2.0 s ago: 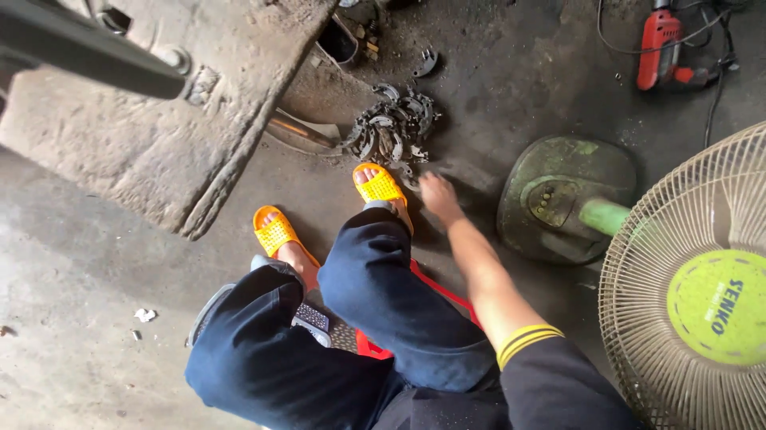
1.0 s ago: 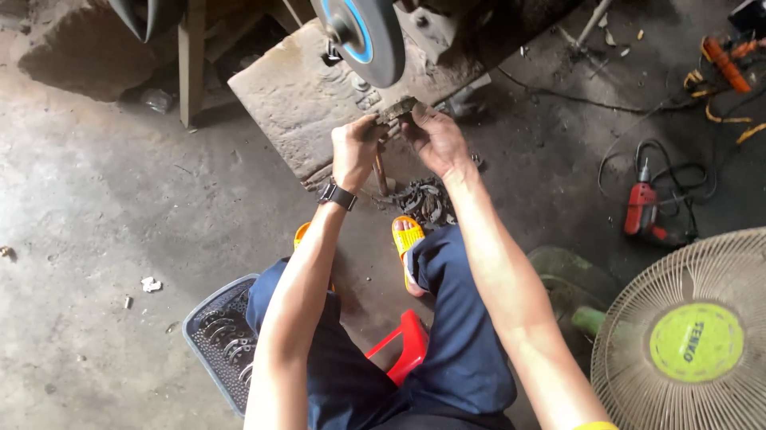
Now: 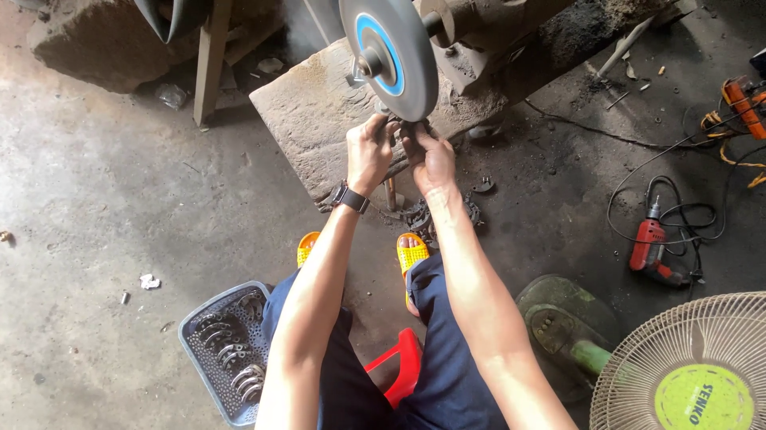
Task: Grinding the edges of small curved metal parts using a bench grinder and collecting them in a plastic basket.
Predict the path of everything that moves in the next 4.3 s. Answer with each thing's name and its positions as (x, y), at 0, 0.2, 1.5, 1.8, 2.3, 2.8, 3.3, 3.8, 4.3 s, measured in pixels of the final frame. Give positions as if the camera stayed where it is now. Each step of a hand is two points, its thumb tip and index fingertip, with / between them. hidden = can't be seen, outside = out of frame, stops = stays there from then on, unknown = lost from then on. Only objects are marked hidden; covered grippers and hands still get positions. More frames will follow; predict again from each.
small curved metal part: (401, 121) (398, 124) (378, 129) (397, 128) (390, 128) (396, 126) (372, 133) (381, 125) (380, 126)
left hand: (394, 122)/(393, 125) (390, 123)/(389, 125) (366, 142)/(365, 140) (387, 141)/(386, 138) (381, 141)/(382, 139) (386, 135)/(386, 134) (364, 155)/(363, 156) (372, 148)/(374, 149) (373, 144)/(374, 148)
right hand: (416, 123)/(418, 121) (414, 120)/(416, 120) (388, 127)/(391, 124) (409, 124)/(412, 123) (403, 123)/(404, 123) (409, 119)/(410, 119) (381, 134)/(384, 128) (389, 124)/(390, 123) (391, 122)/(392, 121)

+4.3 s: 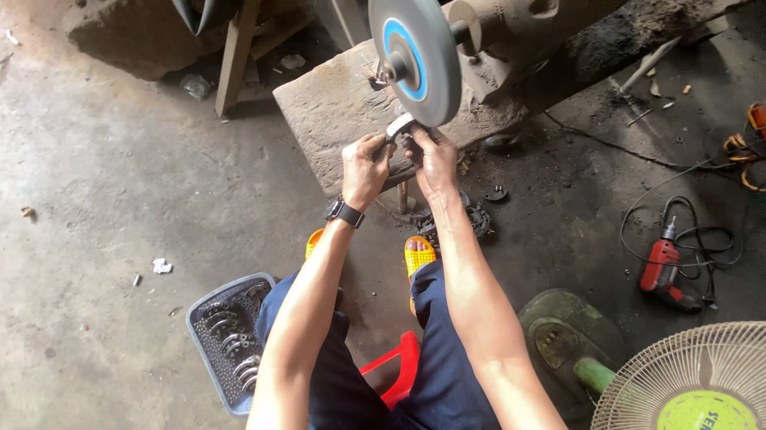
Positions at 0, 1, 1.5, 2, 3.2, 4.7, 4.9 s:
small curved metal part: (401, 127) (400, 124) (396, 132) (419, 130) (418, 127) (410, 124) (406, 128)
left hand: (393, 144)/(393, 148) (388, 147)/(390, 143) (381, 145)/(380, 139) (413, 130)/(413, 131) (409, 135)/(408, 135) (402, 131)/(400, 130) (394, 139)/(391, 136)
right hand: (413, 124)/(413, 123) (410, 126)/(410, 123) (403, 132)/(406, 128) (434, 129)/(436, 126) (430, 127)/(432, 124) (425, 123)/(426, 123) (417, 130)/(420, 128)

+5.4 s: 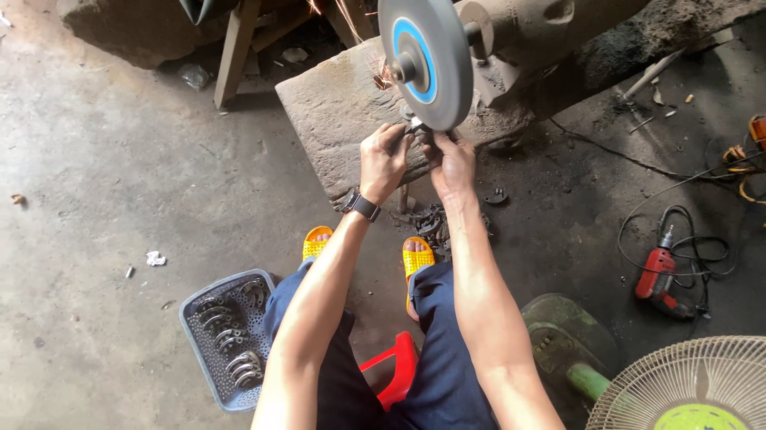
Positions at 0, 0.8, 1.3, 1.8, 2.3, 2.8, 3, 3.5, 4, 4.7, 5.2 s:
small curved metal part: (418, 127) (410, 127) (407, 133) (403, 129) (413, 136) (420, 135) (411, 138) (452, 142) (425, 141) stops
left hand: (411, 134)/(410, 134) (399, 136)/(400, 135) (391, 148)/(390, 140) (386, 147)/(387, 143) (401, 153)/(401, 145) (410, 147)/(410, 145) (397, 154)/(396, 151) (434, 139)/(435, 142) (416, 151)/(419, 153) (404, 151)/(410, 146) (413, 145)/(414, 139)
right hand: (435, 124)/(436, 124) (424, 128)/(425, 125) (415, 136)/(418, 128) (412, 132)/(413, 126) (425, 137)/(428, 129) (437, 134)/(437, 128) (423, 140)/(422, 132) (466, 142)/(456, 145) (443, 133)/(438, 137) (431, 141)/(429, 139) (438, 136)/(435, 133)

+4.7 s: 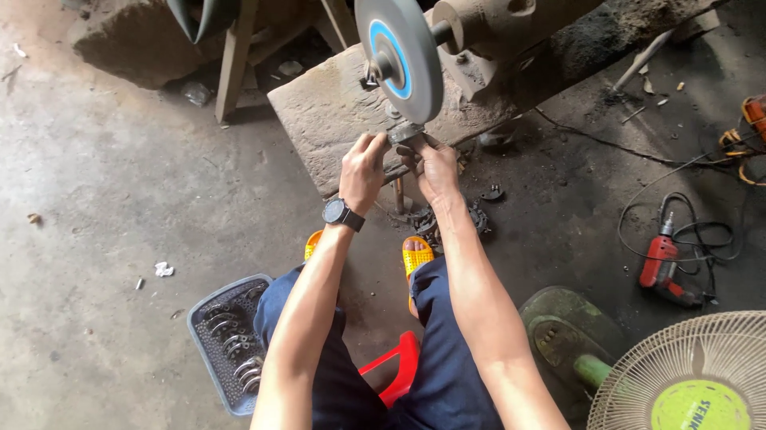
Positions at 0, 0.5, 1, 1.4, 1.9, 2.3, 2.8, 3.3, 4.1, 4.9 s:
small curved metal part: (406, 135) (407, 133) (394, 152) (389, 241) (201, 350) (199, 393) (217, 344) (208, 343) hidden hidden
left hand: (385, 145)/(390, 140) (394, 139)/(394, 132) (382, 178)/(382, 170) (391, 270)/(390, 256) (228, 373)/(220, 371) (213, 391)/(209, 391) (228, 338)/(225, 341) (223, 337)/(219, 340) (272, 375)/(276, 363) (249, 308)/(251, 321)
right hand: (411, 134)/(409, 133) (418, 130)/(416, 127) (401, 151)/(398, 148) (391, 225)/(382, 233) (387, 254)/(383, 249) (396, 253)/(394, 228) (388, 242)/(390, 229) (364, 251)/(367, 238) (493, 274)/(495, 274) (469, 247)/(472, 245)

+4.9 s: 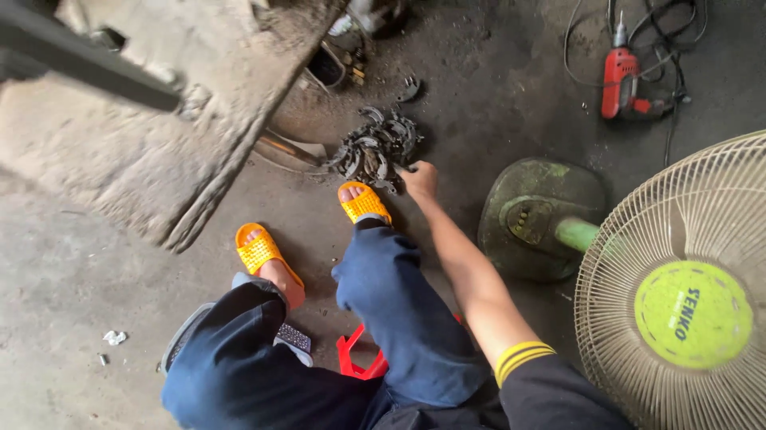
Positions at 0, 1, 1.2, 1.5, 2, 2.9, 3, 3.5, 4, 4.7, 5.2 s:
small curved metal part: (406, 167) (188, 155) (168, 145) (161, 138) (154, 131) (136, 139) (141, 136) (149, 136) (152, 138) (135, 150) (125, 143)
left hand: (162, 404)/(174, 415) (190, 181)/(172, 172) (156, 172)/(152, 164) (140, 153)/(142, 158) (132, 144)/(132, 148) (135, 159)/(134, 157) (137, 156)/(135, 156) (136, 154)/(133, 148) (136, 149)/(136, 148) (136, 173)/(124, 164) (135, 174)/(122, 161)
right hand: (406, 172)/(409, 166) (195, 155)/(201, 143) (188, 136)/(191, 127) (184, 118)/(190, 111) (174, 111)/(177, 106) (157, 120)/(161, 110) (164, 117)/(167, 109) (170, 114)/(175, 107) (175, 113)/(179, 110) (135, 143)/(138, 134) (139, 126)/(142, 125)

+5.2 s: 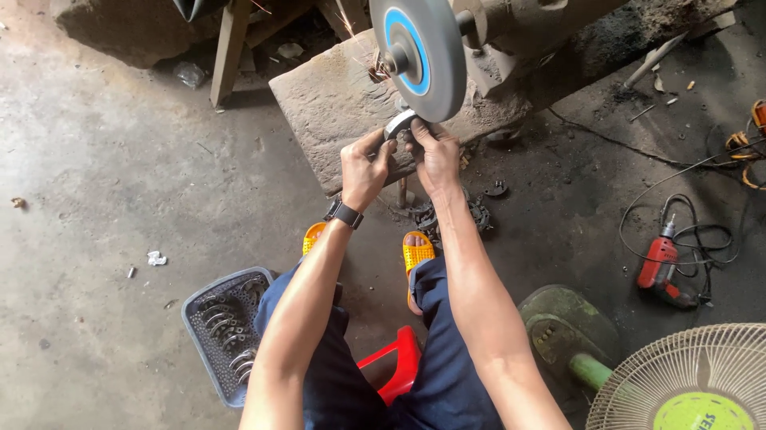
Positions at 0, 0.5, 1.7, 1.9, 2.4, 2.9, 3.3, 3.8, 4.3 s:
small curved metal part: (401, 123) (401, 122) (395, 127) (415, 126) (409, 120) (421, 125) (396, 121) (415, 132) (411, 128)
left hand: (394, 141)/(394, 131) (393, 135)/(394, 129) (382, 141)/(378, 133) (410, 133)/(406, 128) (404, 129)/(399, 123) (418, 125)/(412, 121) (387, 136)/(384, 134) (407, 147)/(407, 147) (402, 142)/(403, 141)
right hand: (415, 118)/(412, 119) (418, 119)/(417, 119) (406, 127)/(406, 126) (435, 121)/(433, 121) (427, 120)/(427, 118) (441, 119)/(439, 117) (408, 120)/(408, 118) (428, 124)/(428, 121) (424, 120)/(424, 119)

